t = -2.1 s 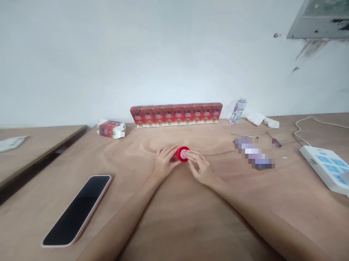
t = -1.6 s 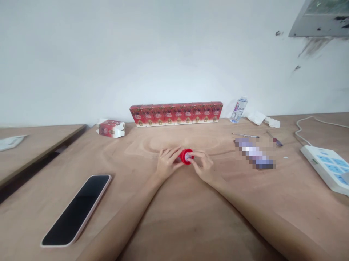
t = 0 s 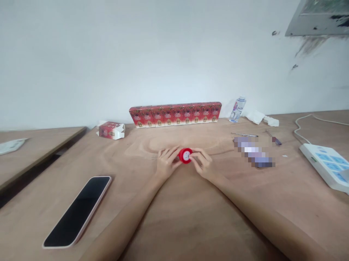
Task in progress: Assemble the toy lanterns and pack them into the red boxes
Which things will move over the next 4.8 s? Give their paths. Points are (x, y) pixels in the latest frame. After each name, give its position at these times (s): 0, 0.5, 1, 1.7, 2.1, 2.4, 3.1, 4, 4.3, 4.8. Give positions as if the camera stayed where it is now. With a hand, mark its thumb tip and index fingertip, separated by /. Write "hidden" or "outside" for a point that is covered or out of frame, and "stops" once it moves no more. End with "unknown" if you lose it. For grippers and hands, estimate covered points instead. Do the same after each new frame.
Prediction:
red toy lantern: (185, 156) (179, 149) (180, 150) (180, 151) (180, 151) (183, 153) (184, 154) (180, 150) stops
left hand: (184, 159)/(182, 149) (177, 152)/(176, 145) (177, 153)/(176, 145) (177, 154)/(178, 146) (177, 153)/(177, 146) (180, 155)/(180, 148) (181, 157)/(180, 150) (175, 153)/(176, 146) stops
right hand: (193, 157)/(189, 158) (190, 156)/(189, 157) (191, 159)/(186, 160) (189, 157)/(189, 161) (193, 153)/(192, 154) (191, 155)/(189, 157) (190, 155)/(189, 158) (197, 158)/(199, 157) (206, 160)/(206, 162) (206, 164)/(207, 167)

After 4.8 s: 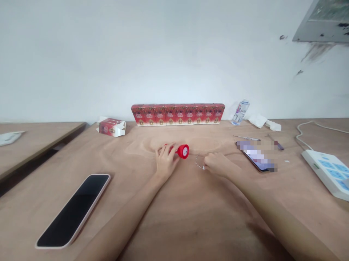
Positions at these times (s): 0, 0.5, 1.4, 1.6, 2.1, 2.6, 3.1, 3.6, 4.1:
red toy lantern: (182, 152) (182, 152) (187, 158) (186, 157) (187, 158) (186, 159) (186, 159) (186, 158) (169, 148)
small white plastic tab: (203, 167) (202, 168) (192, 159) (192, 159) (192, 160) (192, 162) (192, 161) (191, 162) hidden
left hand: (177, 154)/(179, 147) (178, 154)/(179, 147) (186, 159)/(186, 151) (186, 160)/(186, 151) (187, 160)/(186, 151) (187, 161)/(186, 152) (187, 162)/(186, 152) (186, 160)/(185, 152) (173, 148)/(163, 139)
right hand: (208, 166)/(208, 169) (206, 165)/(205, 168) (192, 161)/(195, 164) (193, 160)/(195, 165) (192, 159)/(194, 161) (193, 159)/(192, 163) (193, 159)/(192, 163) (192, 159)/(192, 163) (198, 164)/(194, 163)

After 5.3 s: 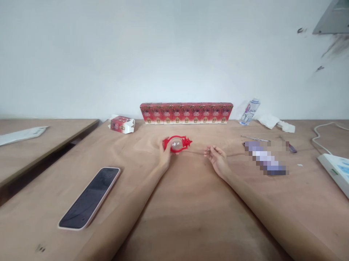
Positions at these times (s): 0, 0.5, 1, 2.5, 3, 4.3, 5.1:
red toy lantern: (177, 144) (185, 149) (187, 150) (188, 151) (189, 151) (191, 145) (224, 146)
left hand: (172, 140)/(169, 138) (179, 143)/(179, 143) (182, 144)/(182, 145) (182, 144)/(184, 146) (183, 144)/(184, 146) (187, 149)/(180, 145) unknown
right hand: (209, 147)/(208, 149) (207, 151)/(210, 154) (208, 147)/(210, 155) (209, 145)/(208, 154) (208, 147)/(207, 156) (204, 153)/(200, 153) (217, 144)/(227, 136)

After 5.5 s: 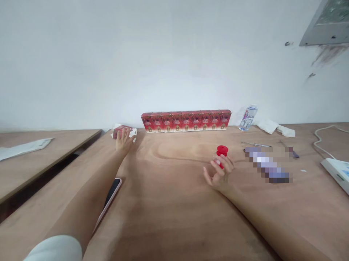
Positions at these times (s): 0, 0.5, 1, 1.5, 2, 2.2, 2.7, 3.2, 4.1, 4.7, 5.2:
red lantern box with white flaps: (124, 133) (171, 154) (184, 163) (177, 169) (172, 171) (171, 171) (174, 169) stops
left hand: (132, 139)/(136, 138) (175, 162)/(179, 164) (193, 197)/(201, 201) (190, 186)/(192, 178) (189, 182)/(188, 175) (189, 182)/(189, 174) (186, 179)/(188, 170) (190, 181)/(189, 169) (185, 178)/(186, 175) (188, 183)/(190, 179) (190, 187)/(192, 183)
right hand: (206, 168)/(210, 163) (196, 174)/(195, 160) (199, 166)/(199, 162) (196, 170)/(198, 169) (192, 176)/(189, 167) (191, 179)/(189, 164) (190, 181)/(192, 164) (192, 176)/(192, 165) (197, 169)/(192, 168) (191, 181)/(194, 175) (190, 183)/(190, 171)

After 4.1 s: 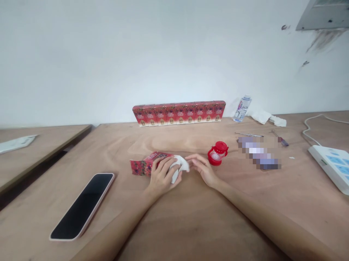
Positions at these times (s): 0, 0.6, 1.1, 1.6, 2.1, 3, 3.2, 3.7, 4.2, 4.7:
red toy lantern: (218, 153) (218, 153) (218, 153) (218, 153) (218, 153) (191, 141) (186, 145) (183, 149) (179, 151) hidden
red lantern box with white flaps: (162, 164) (164, 166) (164, 165) (171, 157) (171, 158) (174, 164) (174, 165) (179, 164) (178, 169) (183, 164)
left hand: (179, 170)/(180, 167) (182, 175)/(183, 171) (184, 178)/(185, 174) (175, 168)/(159, 148) (177, 169)/(155, 151) (181, 167)/(173, 152) (183, 168)/(169, 155) (187, 169)/(171, 150) (187, 168)/(176, 144) (186, 169)/(185, 148)
right hand: (191, 161)/(186, 160) (185, 172)/(187, 167) (183, 174)/(184, 162) (182, 179)/(177, 177) (211, 160)/(217, 144) (193, 134)/(198, 128) (184, 144)/(193, 129) (179, 155)/(183, 148) (181, 156)/(169, 145) (194, 145)/(190, 132)

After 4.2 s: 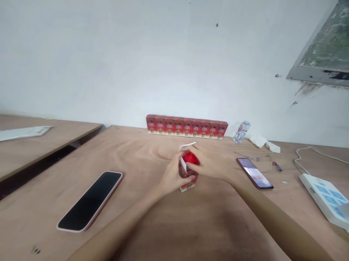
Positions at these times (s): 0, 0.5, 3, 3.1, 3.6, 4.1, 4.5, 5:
red lantern box with white flaps: (188, 175) (190, 171) (231, 133) (234, 133) (228, 130) stops
left hand: (193, 177)/(185, 153) (192, 177)/(193, 158) unknown
right hand: (191, 164)/(181, 153) (203, 156)/(200, 144) (229, 133)/(236, 128) (230, 132)/(237, 128) (226, 127)/(233, 124) (202, 128)/(203, 120) (201, 131)/(202, 121) (205, 143)/(204, 133)

